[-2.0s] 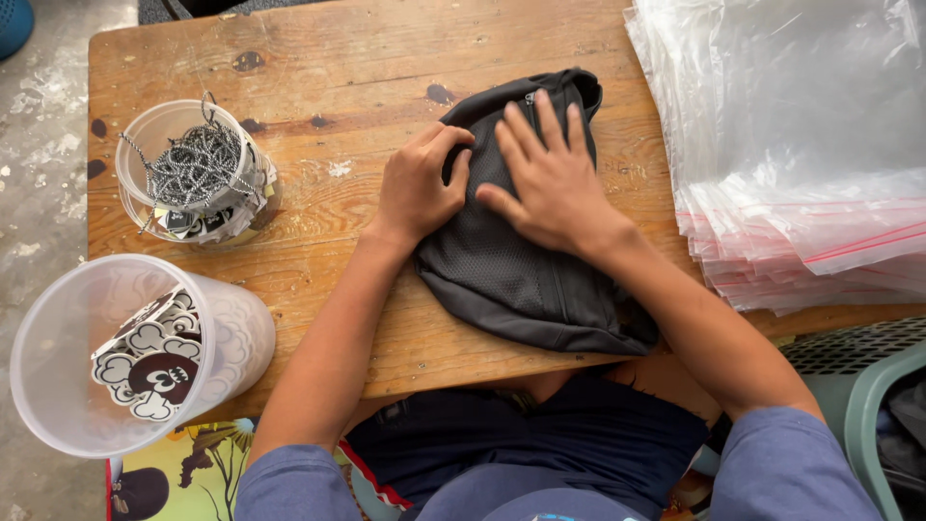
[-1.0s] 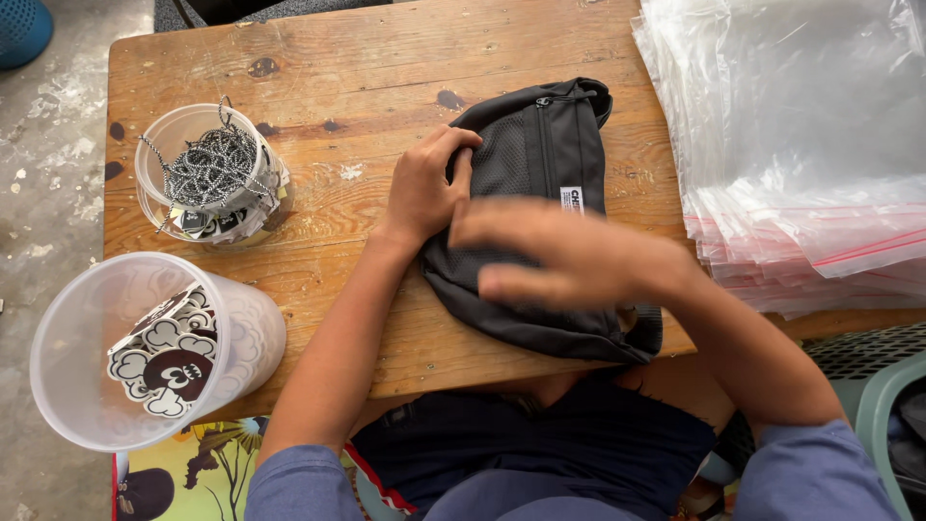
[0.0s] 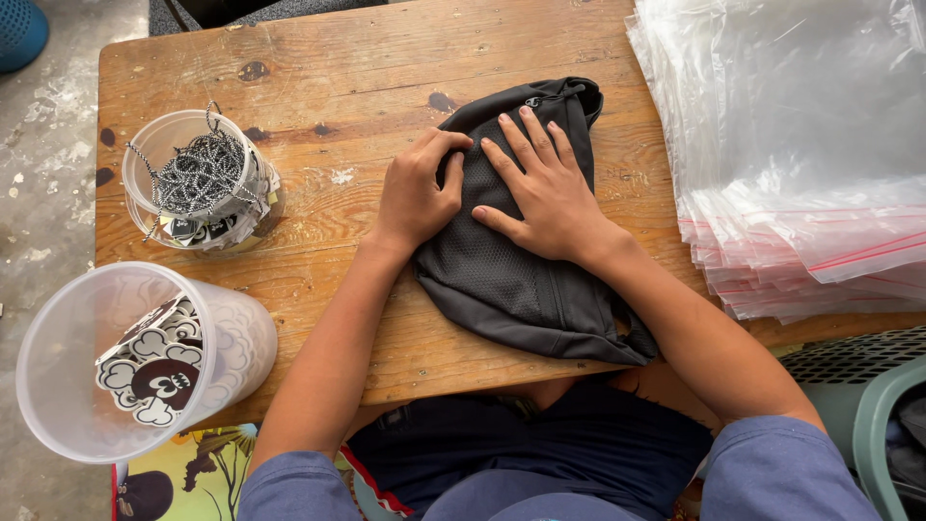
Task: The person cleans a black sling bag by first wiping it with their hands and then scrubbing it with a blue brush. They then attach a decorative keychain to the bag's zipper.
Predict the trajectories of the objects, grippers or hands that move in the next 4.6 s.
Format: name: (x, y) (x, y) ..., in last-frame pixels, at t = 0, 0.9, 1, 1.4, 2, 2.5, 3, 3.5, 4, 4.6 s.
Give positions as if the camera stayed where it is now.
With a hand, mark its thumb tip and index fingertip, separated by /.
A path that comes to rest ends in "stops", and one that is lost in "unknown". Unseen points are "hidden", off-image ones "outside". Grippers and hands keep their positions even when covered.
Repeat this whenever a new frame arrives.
black sling bag: (524, 239) (522, 240) (522, 240) (522, 241) (523, 240) (523, 240) (523, 215) (521, 221) (520, 226) (524, 230)

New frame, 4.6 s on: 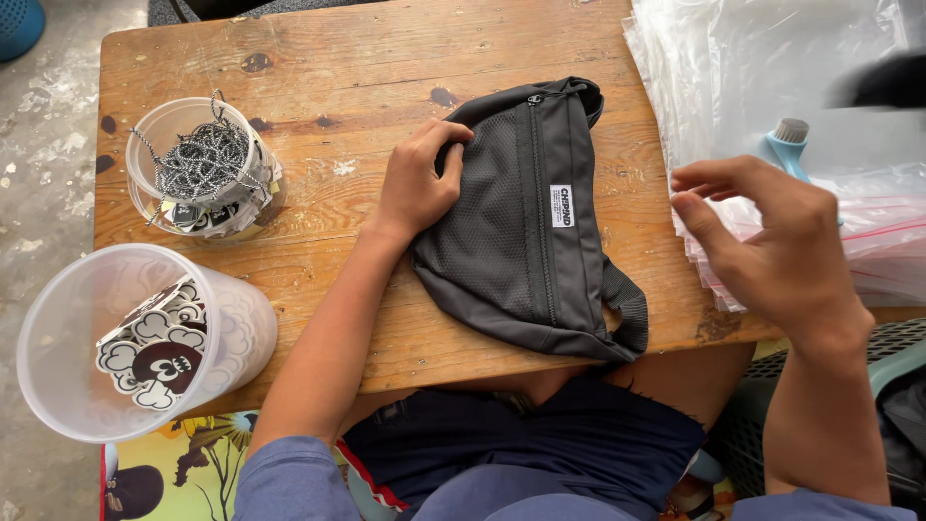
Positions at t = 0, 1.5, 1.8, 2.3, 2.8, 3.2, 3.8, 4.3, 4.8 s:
light blue brush: (789, 153) (787, 134) (589, 178) (497, 89) (506, 86) (498, 101) (473, 208) (517, 250) (548, 324)
left hand: (460, 147)/(471, 140) (457, 148)/(469, 138) (450, 157)/(456, 139) (442, 170)/(421, 149) (441, 168)/(423, 153) (440, 171)/(425, 151) (419, 158)/(425, 154) (422, 155)/(433, 137) (480, 205)/(492, 170)
right hand: (675, 201)/(678, 178) (824, 159)/(842, 142) (622, 190)/(612, 176) (514, 97)/(512, 87) (517, 97)/(521, 86) (512, 112)/(509, 98) (501, 215)/(495, 198) (544, 265)/(538, 255) (571, 319)/(569, 317)

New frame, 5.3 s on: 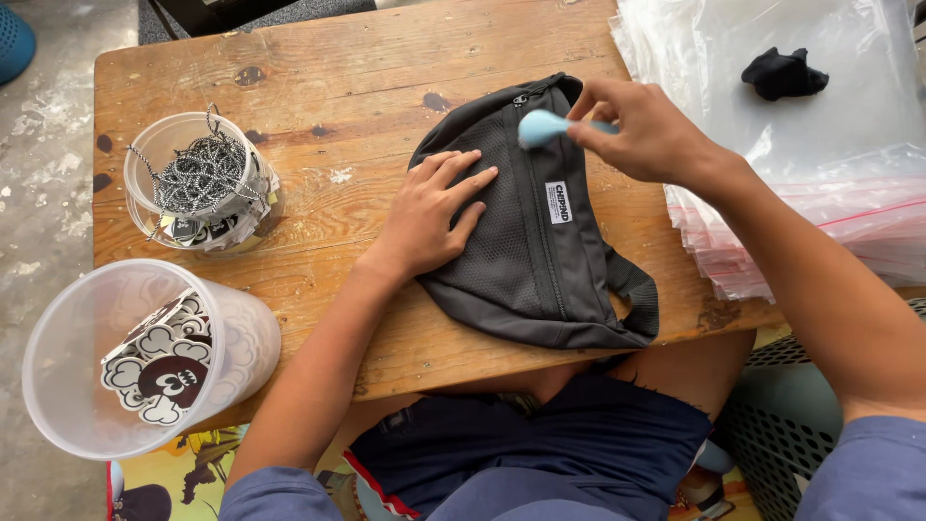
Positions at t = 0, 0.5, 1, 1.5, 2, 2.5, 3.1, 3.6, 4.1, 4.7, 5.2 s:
black sling bag: (521, 220) (521, 219) (518, 200) (536, 203) (533, 210) (520, 193) (535, 208) (534, 209) (534, 212) (528, 217) (525, 200)
light blue brush: (553, 127) (602, 216) (631, 247) (640, 201) (615, 178) (589, 220) (528, 318) (499, 344) (544, 302) (597, 290) (497, 290)
left hand: (483, 206)/(495, 172) (484, 206)/(500, 172) (571, 227)/(606, 216) (593, 204)/(605, 216) (598, 195)/(602, 187) (571, 230)/(589, 215) (491, 226)/(508, 193) (489, 224)/(505, 191) (489, 233)/(507, 192) (495, 293)/(494, 272) (499, 266)/(489, 264)
right hand: (578, 124)/(584, 117) (618, 244)/(637, 225) (633, 283)/(663, 260) (616, 243)/(646, 236) (572, 231)/(605, 232) (595, 242)/(617, 237) (549, 318)/(542, 309) (514, 333)/(509, 323) (564, 311)/(567, 301) (621, 305)/(614, 281) (527, 300)/(516, 293)

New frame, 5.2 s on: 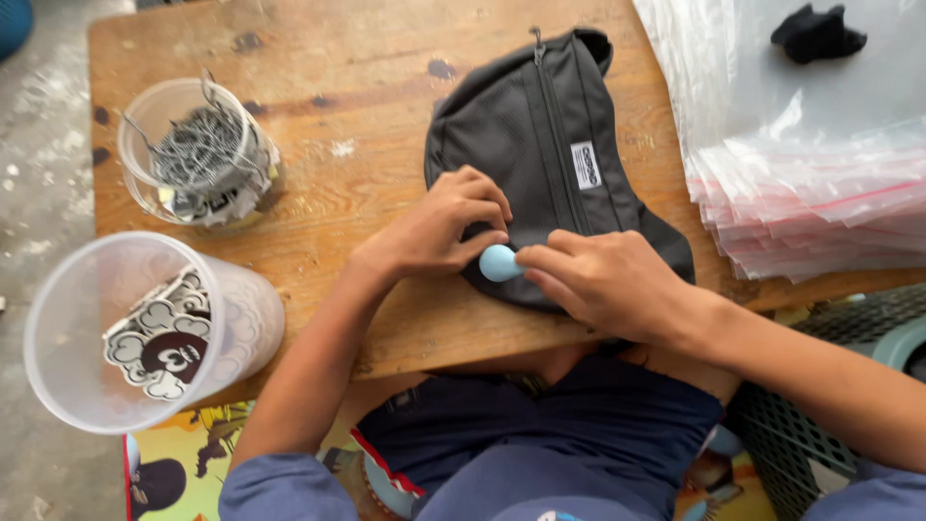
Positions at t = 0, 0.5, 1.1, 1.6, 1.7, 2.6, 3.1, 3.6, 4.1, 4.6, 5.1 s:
black sling bag: (535, 168) (539, 173) (538, 178) (539, 175) (538, 174) (540, 175) (540, 178) (538, 176) (542, 195) (543, 192) (525, 172)
light blue brush: (505, 262) (577, 279) (556, 233) (558, 234) (556, 234) (554, 235) (553, 231) (535, 253) (490, 98) (457, 79) (556, 199)
left hand: (507, 239)/(496, 237) (514, 222)/(495, 225) (509, 232)/(495, 233) (509, 233)/(497, 233) (510, 233)/(498, 232) (510, 233)/(499, 231) (479, 179)/(484, 163) (481, 200)/(481, 195) (479, 201)/(483, 197) (479, 199)/(481, 192) (468, 239)/(472, 207)
right hand: (536, 272)/(525, 265) (599, 278)/(582, 265) (576, 240)/(575, 229) (576, 241)/(575, 228) (577, 241)/(575, 225) (577, 239)/(571, 231) (579, 238)/(573, 222) (570, 264)/(552, 247) (503, 105)/(513, 99) (477, 63)/(484, 57) (553, 255)/(585, 203)

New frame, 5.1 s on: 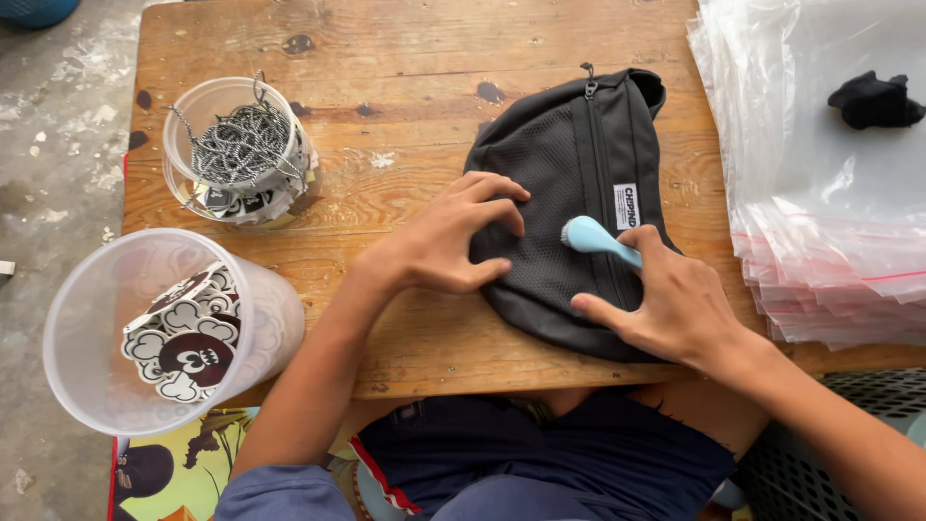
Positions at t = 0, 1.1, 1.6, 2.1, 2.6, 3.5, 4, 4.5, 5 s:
black sling bag: (573, 211) (537, 168) (557, 177) (563, 174) (568, 174) (582, 176) (578, 175) (582, 164) (591, 161)
light blue brush: (596, 239) (585, 248) (675, 204) (628, 254) (615, 242) (614, 258) (614, 291) (612, 295) (630, 277)
left hand: (505, 272)/(513, 240) (559, 268)/(540, 260) (518, 278)/(521, 259) (555, 265)/(541, 257) (549, 248)/(537, 243) (570, 279)/(567, 265) (536, 269)/(537, 246) (542, 262)/(532, 241) (532, 256)/(534, 231)
right hand: (588, 295)/(626, 246) (573, 279)/(608, 247) (630, 235)/(666, 220) (624, 267)/(648, 254) (640, 282)/(653, 250) (634, 271)/(632, 247) (625, 267)/(621, 257) (626, 277)/(627, 259) (645, 256)/(641, 245)

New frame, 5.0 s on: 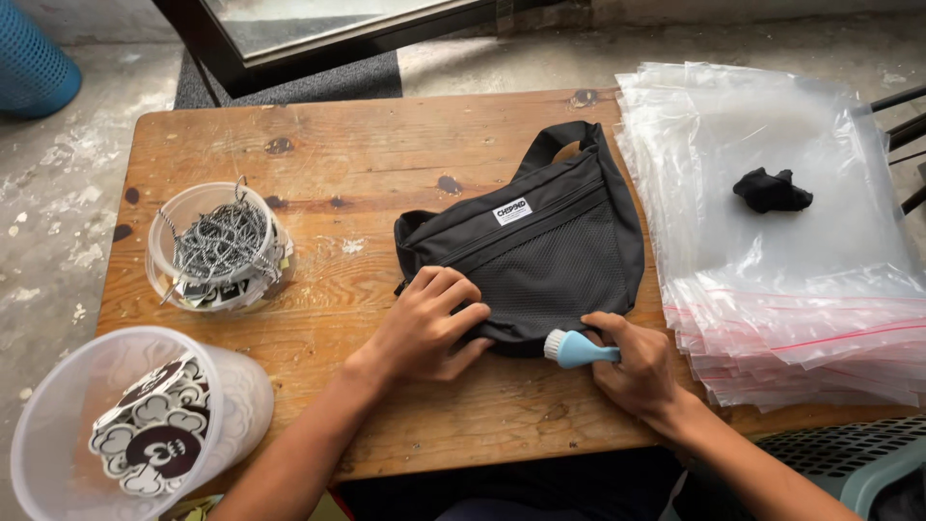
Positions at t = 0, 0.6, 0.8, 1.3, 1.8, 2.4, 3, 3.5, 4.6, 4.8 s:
black sling bag: (535, 249) (532, 233) (530, 217) (498, 254) (498, 256) (518, 266) (526, 267) (526, 268) (533, 252) (511, 227)
light blue brush: (579, 349) (586, 305) (547, 324) (627, 289) (601, 254) (572, 156) (579, 164) (563, 182) (515, 366) (525, 329)
left hand: (486, 336)/(486, 314) (494, 314)/(490, 307) (509, 304)/(508, 296) (471, 341)/(472, 326) (486, 312)/(489, 268) (490, 317)/(478, 254) (487, 324)/(477, 269) (490, 318)/(487, 287) (483, 304)/(487, 293) (470, 291)/(476, 283)
right hand: (591, 329)/(586, 320) (597, 314)/(601, 285) (574, 339)/(572, 321) (653, 306)/(649, 293) (612, 280)/(614, 264) (573, 180)/(575, 162) (587, 190)/(588, 169) (567, 200)/(573, 186) (557, 350)/(547, 337) (549, 293)/(553, 303)

